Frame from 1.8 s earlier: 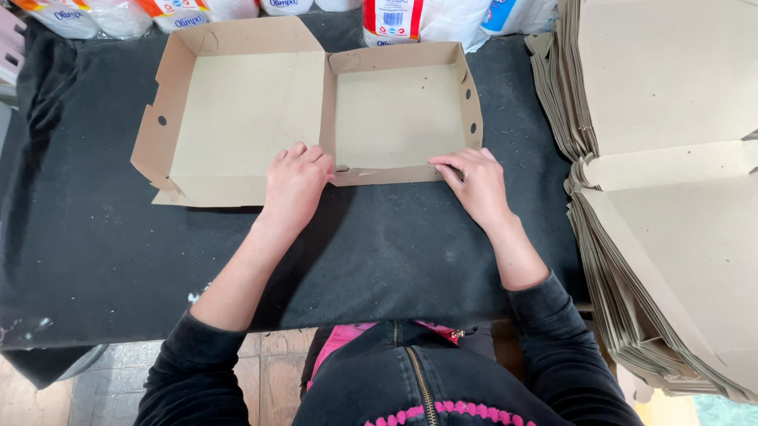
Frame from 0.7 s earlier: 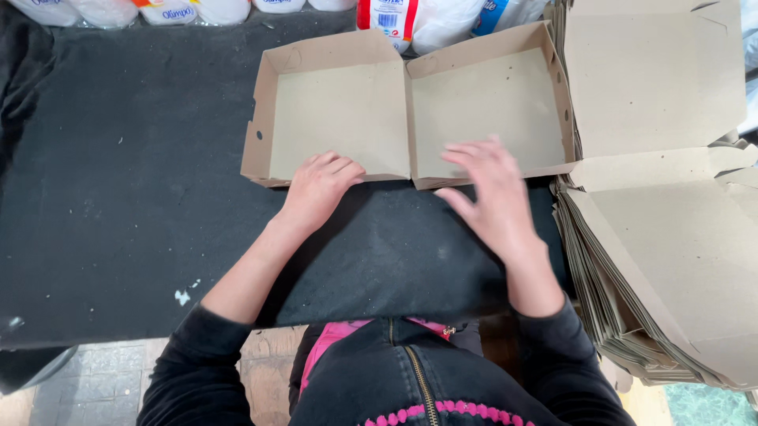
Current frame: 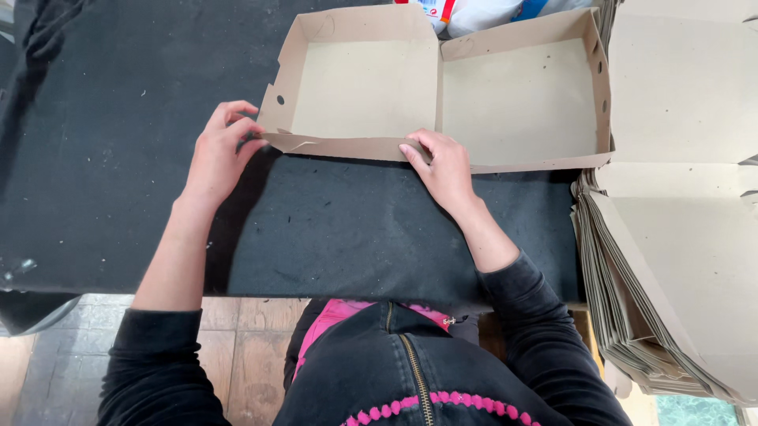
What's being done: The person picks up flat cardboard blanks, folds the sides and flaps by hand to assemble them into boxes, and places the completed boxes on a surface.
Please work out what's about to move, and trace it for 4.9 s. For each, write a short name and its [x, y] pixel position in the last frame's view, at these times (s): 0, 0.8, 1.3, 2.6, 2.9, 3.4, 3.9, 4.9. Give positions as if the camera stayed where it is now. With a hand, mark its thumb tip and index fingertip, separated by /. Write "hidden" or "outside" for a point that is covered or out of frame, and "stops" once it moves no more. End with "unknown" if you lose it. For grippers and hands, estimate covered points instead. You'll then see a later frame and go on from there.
brown cardboard box: [438, 90] [447, 88] [438, 83] [439, 98] [456, 100] [438, 105] [433, 94] [89, 21]
left hand: [262, 144]/[261, 136] [300, 143]/[289, 145] [283, 102]/[268, 95] [326, 106]/[340, 83] [358, 124]/[352, 97] [357, 152]/[353, 123] [352, 143]/[345, 105] [150, 66]/[112, 89]
right hand: [403, 147]/[404, 147] [405, 150]/[408, 153] [406, 164]/[418, 127] [508, 139]/[505, 122] [536, 152]/[523, 138] [489, 170]/[507, 147] [485, 169]/[500, 137] [435, 206]/[468, 155]

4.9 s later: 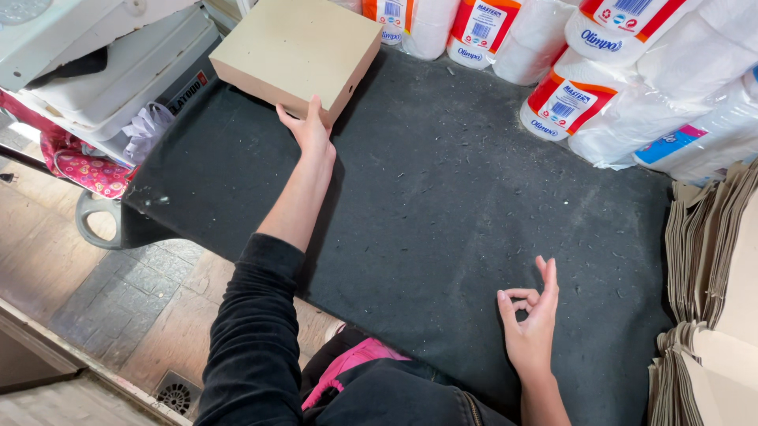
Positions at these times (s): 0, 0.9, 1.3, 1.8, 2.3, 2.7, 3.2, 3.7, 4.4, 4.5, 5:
brown cardboard box: [298, 57] [353, 71] stops
brown cardboard box: [732, 349] [732, 349] [732, 349] outside outside outside outside [699, 241] [537, 174] [532, 173] [544, 173]
left hand: [316, 95]/[280, 102] [445, 133]/[454, 94] [747, 398]/outside outside outside outside [752, 263]/outside [678, 76]/[641, 84] [508, 61]/[515, 54] [508, 62]/[513, 57] [518, 63]/[469, 21]
right hand: [504, 294]/[554, 260] [523, 314]/[530, 291] outside outside outside outside outside outside/[548, 414] [402, 330]/[402, 298] [428, 327]/[431, 294] [580, 328]/[584, 314]

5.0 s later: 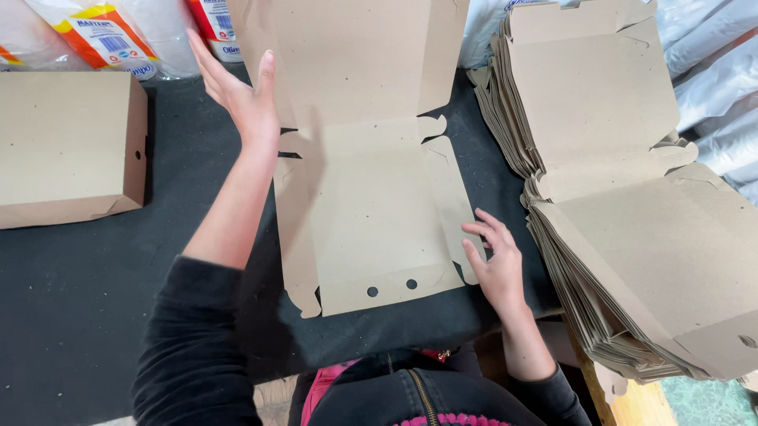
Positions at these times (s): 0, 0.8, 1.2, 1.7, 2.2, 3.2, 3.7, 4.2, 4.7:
brown cardboard box: [361, 136] [369, 145] [369, 143] [365, 143] [355, 151] [352, 148] [349, 146] [356, 142] [389, 132]
left hand: [269, 49]/[189, 30] [385, 286]/[389, 273] [391, 298]/[398, 258] [393, 300]/[399, 260] [267, 304]/[288, 279] [300, 285]/[296, 289] [328, 276]/[323, 281] [367, 274]/[371, 275] [248, 214]/[250, 213]
right hand: [467, 242]/[464, 229] [491, 275]/[480, 254] [466, 258]/[460, 252] [451, 259]/[452, 255] [370, 270]/[374, 270] [349, 277]/[356, 279] [348, 275]/[349, 274] [445, 124]/[485, 92] [490, 122]/[485, 138]

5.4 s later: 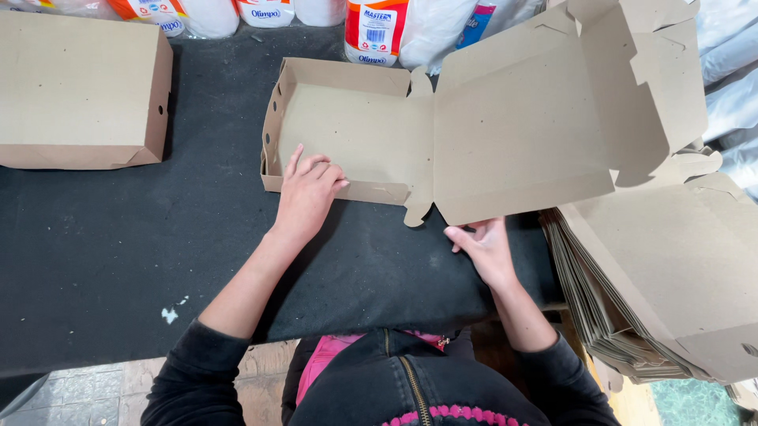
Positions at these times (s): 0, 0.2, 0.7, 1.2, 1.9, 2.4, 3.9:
brown cardboard box: [431, 142] [429, 143] [420, 129] [414, 128] [409, 128] [326, 127] [303, 137]
left hand: [347, 184]/[337, 181] [346, 184]/[336, 185] [347, 184]/[338, 187] [345, 185]/[338, 187] [346, 193]/[338, 188] [257, 190]/[247, 197] [349, 183]/[345, 186]
right hand: [447, 231]/[473, 201] [430, 206]/[430, 207] [422, 181]/[413, 202] [410, 179]/[407, 199] [399, 187]/[407, 212] [523, 191]/[534, 166] [438, 191]/[440, 190]

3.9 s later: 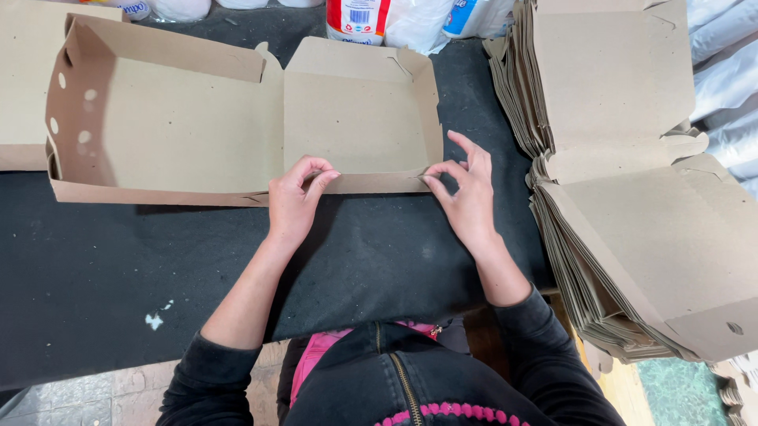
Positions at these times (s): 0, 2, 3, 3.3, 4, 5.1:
brown cardboard box: [284, 124] [312, 43] [313, 105] [315, 101] [326, 100] [384, 116]
right hand: [427, 178]/[430, 176] [322, 206]/[341, 132] [411, 151]/[414, 155] [411, 150]/[415, 153] [415, 153]/[417, 154] [364, 179]/[352, 184]

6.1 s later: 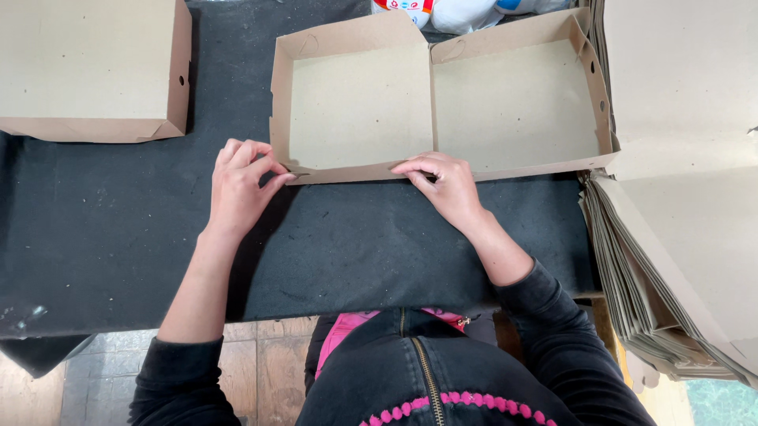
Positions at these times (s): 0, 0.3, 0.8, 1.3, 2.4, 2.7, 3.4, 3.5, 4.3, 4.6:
brown cardboard box: [431, 104] [430, 103] [395, 110] [419, 79] [414, 108] [408, 111] [384, 101] [355, 99] [47, 61] [51, 60]
left hand: [286, 173]/[278, 171] [270, 163]/[245, 142] [223, 97]/[209, 93] [365, 9]/outside [330, 150]/[322, 126] [336, 169]/[324, 140] [314, 173]/[283, 133] [285, 176]/[246, 135] [97, 90]/[49, 128] [95, 85]/[52, 125]
right hand: [406, 170]/[396, 171] [409, 168]/[398, 169] [465, 152]/[454, 148] [527, 130]/[529, 119] [487, 135]/[490, 113] [466, 153]/[483, 124] [464, 152]/[475, 100] [453, 163]/[467, 104] [448, 160]/[439, 136] [448, 162]/[439, 137]

